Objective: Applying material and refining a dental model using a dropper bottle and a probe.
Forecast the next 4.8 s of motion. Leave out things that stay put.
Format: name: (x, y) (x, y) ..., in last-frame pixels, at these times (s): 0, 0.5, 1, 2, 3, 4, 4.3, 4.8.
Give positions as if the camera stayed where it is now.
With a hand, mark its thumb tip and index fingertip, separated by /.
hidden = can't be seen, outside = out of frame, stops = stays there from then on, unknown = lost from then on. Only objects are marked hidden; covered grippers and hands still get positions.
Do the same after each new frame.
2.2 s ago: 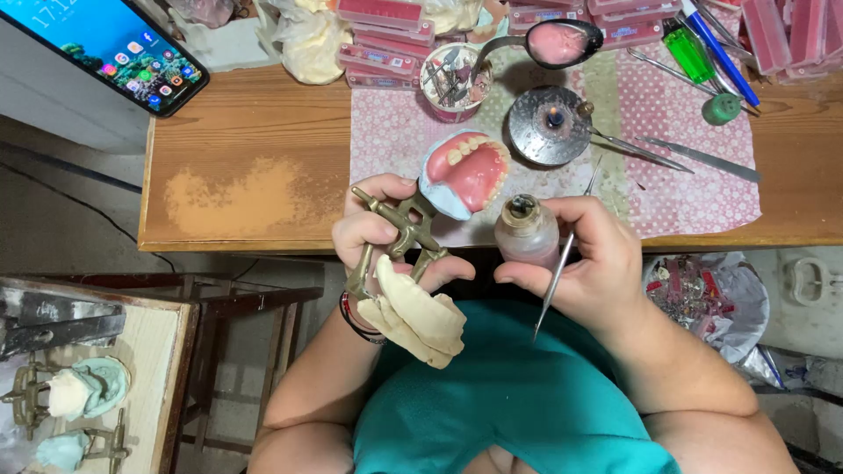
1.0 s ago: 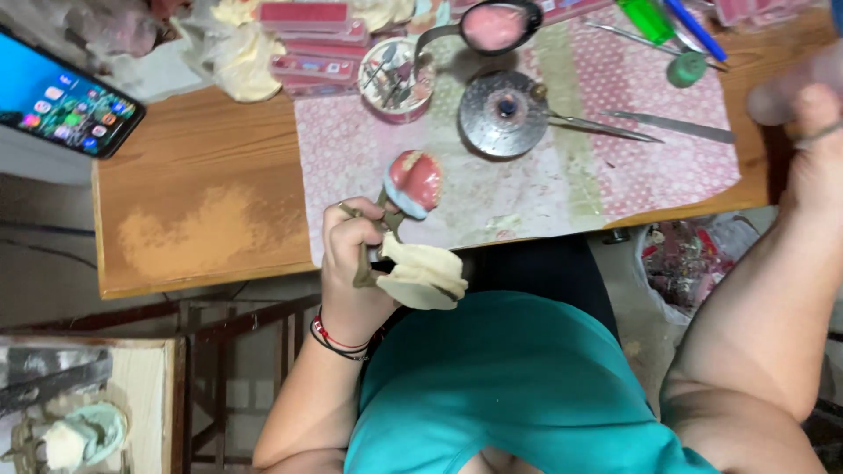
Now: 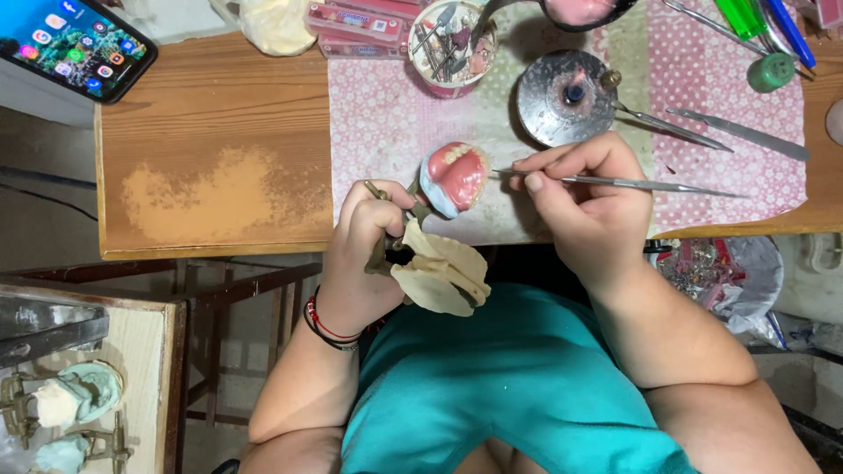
double-ended metal dental probe: (619, 183) (610, 195) (614, 192) (617, 191) (612, 187) (607, 192) (609, 192) (607, 202)
left hand: (433, 250)/(394, 236) (402, 255)/(397, 239) (434, 247)/(398, 238) (420, 252)/(399, 239) (440, 248)/(399, 238) stops
right hand: (532, 174)/(558, 176) (525, 179)/(547, 184) (526, 179)/(546, 183) (530, 179)/(557, 184) (512, 181)/(541, 180) (508, 185)/(537, 187) (508, 188)/(533, 191) (503, 189)/(530, 193)

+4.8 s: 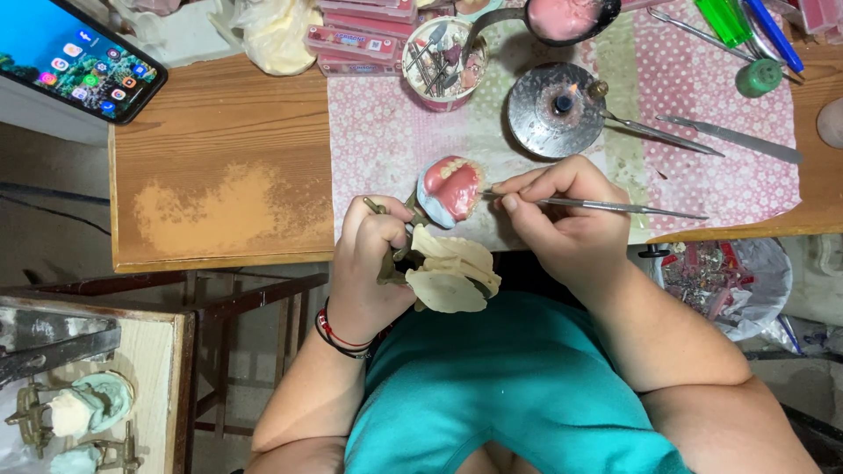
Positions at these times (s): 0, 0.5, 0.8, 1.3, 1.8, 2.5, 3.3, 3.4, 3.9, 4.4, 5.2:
brass articulator with plaster cast and wax denture: (429, 240) (429, 239) (428, 239) (427, 242) (426, 228) (418, 212) (417, 240) (415, 238) (421, 239) stops
double-ended metal dental probe: (595, 205) (592, 213) (595, 211) (650, 192) outside outside (589, 219) (581, 218) (591, 212) (589, 214) (582, 223)
left hand: (441, 256)/(396, 249) (442, 258)/(395, 251) (440, 258)/(395, 251) (448, 269)/(398, 251) (445, 279)/(410, 224) (440, 267)/(394, 235) (445, 283)/(393, 264) (443, 279)/(393, 267) (446, 271)/(396, 272) (439, 271)/(396, 273) (417, 268)/(392, 269)
right hand: (495, 195)/(521, 199) (498, 195)/(520, 204) (499, 196)/(523, 204) (565, 172)/(603, 179) outside outside (511, 196)/(536, 195) (508, 197)/(533, 198) (503, 197)/(536, 199) (500, 197)/(532, 202) (496, 207)/(527, 213)

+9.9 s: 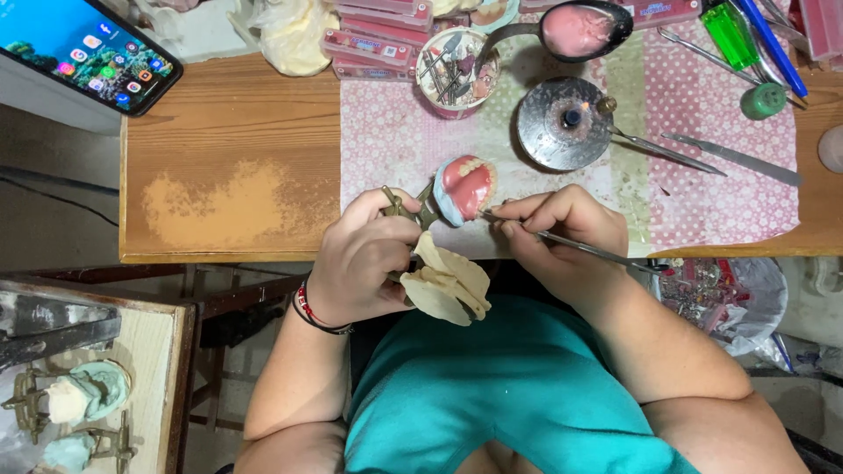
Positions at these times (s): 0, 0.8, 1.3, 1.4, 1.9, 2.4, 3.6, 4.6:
double-ended metal dental probe: (580, 246) (586, 258) (586, 258) (586, 259) (572, 264) (575, 265) (586, 262) (582, 262)
left hand: (439, 272)/(403, 273) (448, 267)/(402, 272) (448, 267)/(399, 276) (450, 266)/(401, 275) stops

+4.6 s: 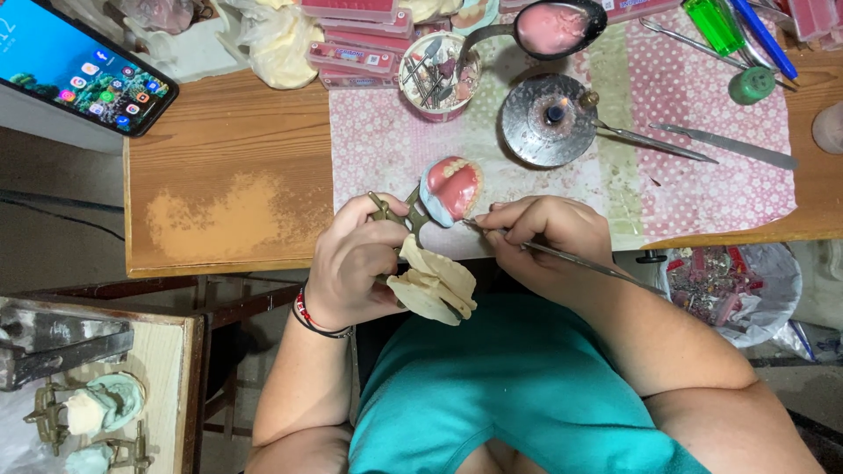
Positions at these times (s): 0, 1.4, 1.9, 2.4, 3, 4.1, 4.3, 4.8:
brass articulator with plaster cast and wax denture: (415, 242) (404, 204) (386, 194) (377, 187) (373, 196) stops
double-ended metal dental probe: (569, 257) (602, 213) (592, 223) (579, 208) (571, 212) stops
left hand: (444, 268)/(393, 273) (397, 221)/(345, 188) (358, 182)/(347, 143) (343, 175)/(333, 141) (341, 197)/(338, 151) (340, 195)/(341, 155) (341, 197)/(340, 156) (344, 217)/(338, 155)
right hand: (487, 232)/(511, 246) (513, 211)/(547, 206) (515, 215)/(541, 210) (512, 201)/(545, 198) (502, 206)/(531, 203) (504, 203)/(534, 206) (505, 206)/(537, 207) (500, 209)/(533, 212)

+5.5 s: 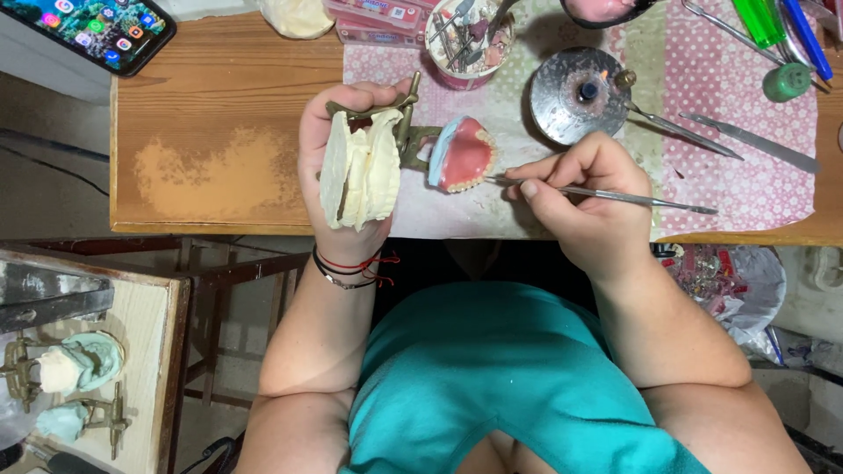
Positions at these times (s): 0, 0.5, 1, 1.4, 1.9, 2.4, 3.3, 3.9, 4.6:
brass articulator with plaster cast and wax denture: (398, 154) (398, 155) (398, 155) (399, 155) (397, 155) (382, 138) stops
double-ended metal dental probe: (601, 195) (592, 196) (600, 194) (606, 192) (606, 195) (589, 198) (589, 199) (584, 200) (670, 211)
left hand: (357, 142)/(364, 103) (355, 138)/(362, 103) (353, 139)/(363, 107) (353, 137)/(364, 106) (351, 136)/(362, 106) (352, 132)/(335, 88) stops
right hand: (527, 183)/(562, 186) (519, 188)/(554, 192) (527, 182)/(560, 184) (531, 178)/(566, 181) (530, 185)/(568, 189) (519, 180)/(546, 190) (514, 199)/(549, 203) (509, 199)/(543, 199) (586, 208)/(623, 208)

